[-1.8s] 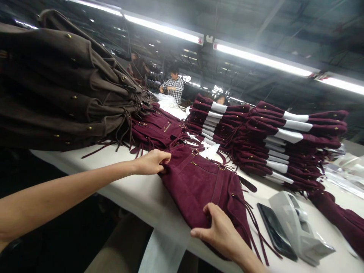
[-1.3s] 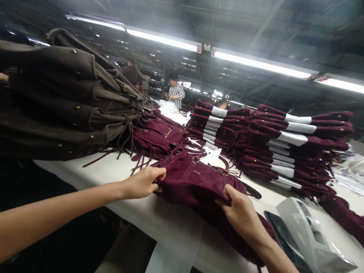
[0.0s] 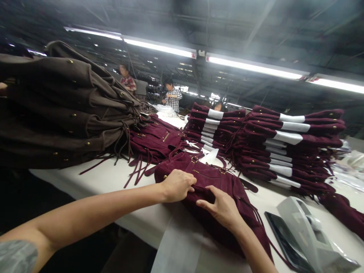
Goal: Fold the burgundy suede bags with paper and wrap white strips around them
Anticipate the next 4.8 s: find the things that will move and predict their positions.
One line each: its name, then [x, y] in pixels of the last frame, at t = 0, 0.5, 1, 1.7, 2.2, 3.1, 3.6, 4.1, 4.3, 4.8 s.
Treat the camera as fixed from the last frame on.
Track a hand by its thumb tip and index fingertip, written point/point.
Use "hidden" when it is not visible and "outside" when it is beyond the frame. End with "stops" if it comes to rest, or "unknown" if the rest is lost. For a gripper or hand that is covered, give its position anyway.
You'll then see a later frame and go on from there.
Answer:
burgundy suede bag: [209, 193] [216, 189] [211, 185] [196, 195] [199, 190] [199, 190] [198, 194] [198, 195] [196, 195] [198, 193]
left hand: [192, 190]/[188, 190] [192, 183]/[189, 179] [179, 175]/[177, 177] [159, 189]/[159, 196] [162, 183]/[170, 186] [153, 188]/[145, 180] [152, 193]/[155, 187] [176, 202]/[182, 177] [183, 199]/[184, 186] [172, 193]/[180, 197]
right hand: [198, 201]/[205, 193] [194, 188]/[197, 187] [188, 191]/[194, 190] [206, 224]/[213, 218] [218, 223]/[222, 221] unknown

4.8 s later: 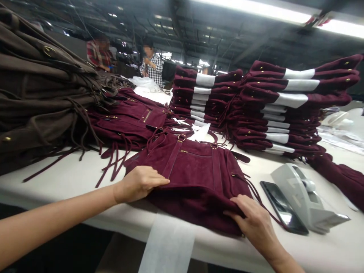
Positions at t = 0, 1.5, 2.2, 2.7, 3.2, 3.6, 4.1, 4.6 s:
left hand: [158, 185]/[168, 187] [136, 196]/[154, 192] [134, 209]/[158, 198] [131, 210]/[159, 202] [180, 191]/[184, 186] [187, 198]/[197, 184] [187, 198]/[196, 184] [185, 200]/[194, 187]
right hand: [230, 210]/[229, 204] [258, 232]/[244, 227] [239, 237]/[233, 217] [206, 193]/[203, 176] [208, 193]/[205, 180] [231, 194]/[231, 179] [256, 196]/[247, 201] [255, 208]/[254, 189]

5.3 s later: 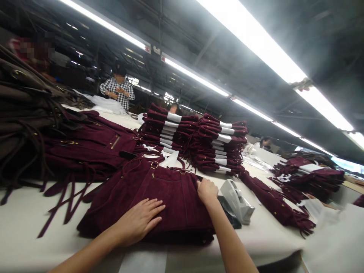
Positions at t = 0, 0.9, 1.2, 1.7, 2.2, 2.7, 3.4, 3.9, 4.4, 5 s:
burgundy suede bag: [162, 197] [158, 197] [157, 196] [163, 200] [161, 197] [160, 202] [160, 200] [165, 206] [165, 206] [161, 202]
left hand: [161, 220]/[167, 208] [160, 222]/[168, 208] [158, 223]/[167, 209] [160, 222]/[169, 208] [147, 206]/[155, 200] [121, 191]/[115, 191] [113, 195]/[109, 203] [103, 206]/[91, 222] [103, 198]/[101, 210] [94, 221]/[94, 216]
right hand: [200, 184]/[203, 185] [203, 193]/[204, 184] [197, 189]/[192, 187] [192, 187]/[195, 184] [193, 186]/[194, 179] [196, 184]/[196, 179] [195, 183]/[195, 179] [195, 185]/[195, 179] [194, 183]/[192, 181] [192, 184]/[194, 178]

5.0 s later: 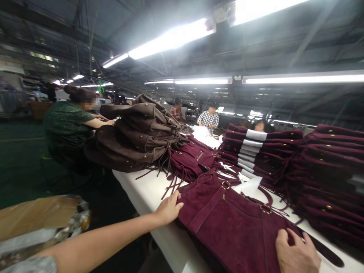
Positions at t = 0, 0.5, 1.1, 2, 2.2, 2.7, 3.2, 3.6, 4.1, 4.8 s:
burgundy suede bag: [230, 226] [231, 226] [229, 222] [230, 226] [229, 230] [234, 232] [228, 232] [229, 229] [229, 230] [238, 235]
left hand: [180, 204]/[181, 201] [212, 191]/[209, 190] [209, 185]/[206, 181] [207, 178]/[208, 175] [216, 189]/[222, 184] [221, 197]/[217, 184] [220, 197]/[217, 184] [219, 196]/[216, 184] [223, 194]/[222, 192] [234, 237]/[243, 230]
right hand: [285, 232]/[290, 226] [274, 227]/[273, 225] [274, 225]/[272, 226] [273, 228]/[273, 224] [270, 227]/[276, 224] [302, 256]/[314, 257] [304, 252]/[308, 263] outside/[296, 266] outside outside

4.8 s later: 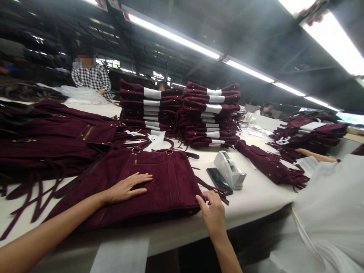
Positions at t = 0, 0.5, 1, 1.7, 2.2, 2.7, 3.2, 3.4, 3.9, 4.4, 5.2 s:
burgundy suede bag: [142, 190] [142, 188] [139, 188] [144, 186] [137, 185] [130, 177] [126, 172] stops
white paper strip: [157, 143] [157, 143] [157, 143] [157, 143] [157, 143] [157, 143] [153, 143] [150, 141] [150, 139] [153, 139] hidden
left hand: [146, 190]/[153, 179] [146, 190]/[153, 181] [145, 196]/[151, 179] [144, 196]/[149, 179] [147, 187]/[152, 175] [145, 186]/[151, 176] [145, 186]/[150, 176] [145, 187]/[150, 176] [145, 186]/[150, 176] [146, 185]/[150, 176] [143, 183]/[150, 176]
right hand: [199, 195]/[200, 199] [201, 194]/[203, 187] [194, 190]/[187, 183] [183, 182]/[189, 173] [181, 178]/[179, 177] [156, 151]/[154, 152] [155, 151]/[154, 152] [157, 146]/[156, 147] [129, 144]/[125, 135] [153, 140]/[156, 143] unknown

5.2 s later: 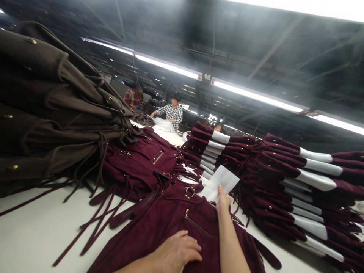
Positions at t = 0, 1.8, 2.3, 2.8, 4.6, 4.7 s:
white paper strip: hidden [209, 235] [217, 182] [217, 180] [207, 250] [205, 248]
left hand: outside/[203, 265] [198, 257]/[207, 247] [196, 270]/[201, 245] [196, 271]/[202, 246] outside outside

